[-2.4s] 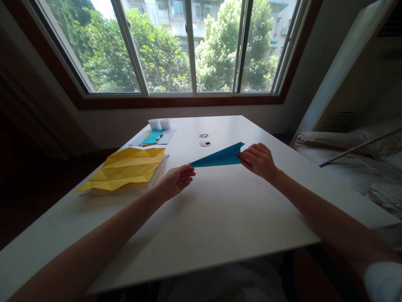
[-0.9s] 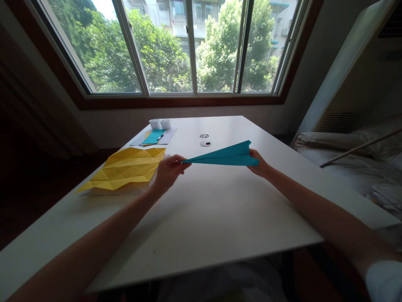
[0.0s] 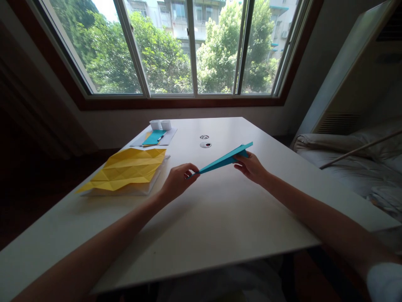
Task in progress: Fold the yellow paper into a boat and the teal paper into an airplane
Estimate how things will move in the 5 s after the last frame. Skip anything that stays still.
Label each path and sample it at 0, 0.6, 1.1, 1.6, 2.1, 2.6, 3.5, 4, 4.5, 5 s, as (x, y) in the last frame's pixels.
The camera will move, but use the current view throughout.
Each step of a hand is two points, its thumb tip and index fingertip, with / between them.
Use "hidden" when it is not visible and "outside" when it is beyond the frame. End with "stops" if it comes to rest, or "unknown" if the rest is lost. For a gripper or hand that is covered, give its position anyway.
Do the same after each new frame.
teal paper airplane: (227, 159) (238, 132) (249, 143) (248, 143) (253, 145) stops
creased yellow paper: (126, 169) (126, 169) (126, 169) (119, 167) (120, 166) (191, 162) (214, 194) (213, 195) (216, 186) (215, 184)
left hand: (200, 175)/(198, 174) (200, 176)/(201, 179) (180, 163)/(179, 166) (164, 159)/(159, 159) (152, 168)/(148, 170) (189, 177)/(188, 181) (206, 210)/(208, 178) (188, 210)/(191, 174) (193, 172)/(189, 177) (197, 178)/(195, 169)
right hand: (233, 157)/(235, 155) (238, 144)/(237, 142) (258, 145)/(257, 143) (256, 142)/(254, 139) (237, 164)/(235, 165) (239, 162)/(237, 163) (232, 199)/(221, 173) (243, 199)/(230, 170) (236, 185)/(230, 168) (233, 183)/(230, 164)

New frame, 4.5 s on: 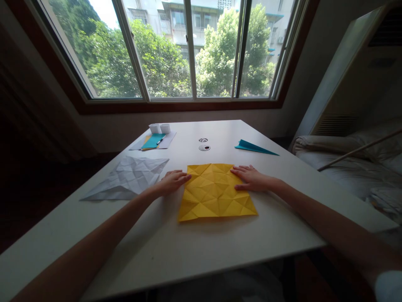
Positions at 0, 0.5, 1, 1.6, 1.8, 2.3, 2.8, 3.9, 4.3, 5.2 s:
creased yellow paper: (215, 190) (214, 187) (207, 179) (211, 177) (212, 178) (214, 181) (215, 189) (217, 194) (216, 193) (212, 188)
left hand: (192, 176)/(189, 180) (196, 181)/(195, 172) (191, 174)/(193, 167) (191, 175)/(191, 169) (191, 177)/(192, 172) (188, 179)/(190, 177) (184, 181)/(191, 185) (214, 200)/(212, 183) (206, 200)/(203, 180) (192, 200)/(193, 175)
right hand: (235, 188)/(229, 171) (232, 186)/(228, 167) (232, 171)/(229, 161) (236, 172)/(232, 173) (236, 173)/(232, 172) (237, 174)/(235, 173) (238, 177)/(235, 179) (222, 199)/(217, 179) (229, 198)/(223, 177) (238, 182)/(231, 167)

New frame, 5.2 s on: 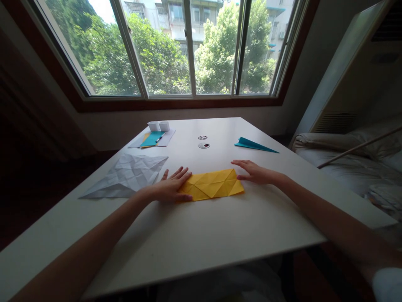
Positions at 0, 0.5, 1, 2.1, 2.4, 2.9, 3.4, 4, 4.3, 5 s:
creased yellow paper: (211, 185) (210, 183) (210, 184) (212, 178) (213, 178) (209, 176) (211, 180) stops
right hand: (237, 179)/(231, 164) (237, 178)/(229, 174) (242, 184)/(231, 178) (234, 168)/(236, 151) (237, 171)/(236, 152) (233, 188)/(230, 187) (236, 170)/(233, 162) (234, 177)/(233, 167) (235, 175)/(234, 167) (235, 175)/(232, 172)

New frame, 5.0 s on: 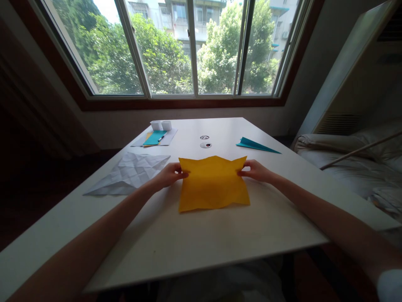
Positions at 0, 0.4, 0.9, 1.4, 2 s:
creased yellow paper: (214, 181) (216, 189) (216, 191) stops
left hand: (189, 176)/(190, 174) (183, 181)/(191, 183) (207, 188)/(209, 189) (216, 194)/(218, 183) (219, 196)/(216, 178)
right hand: (238, 174)/(234, 172) (241, 173)/(236, 176) (236, 181)/(233, 179) (227, 188)/(219, 184) (223, 196)/(217, 179)

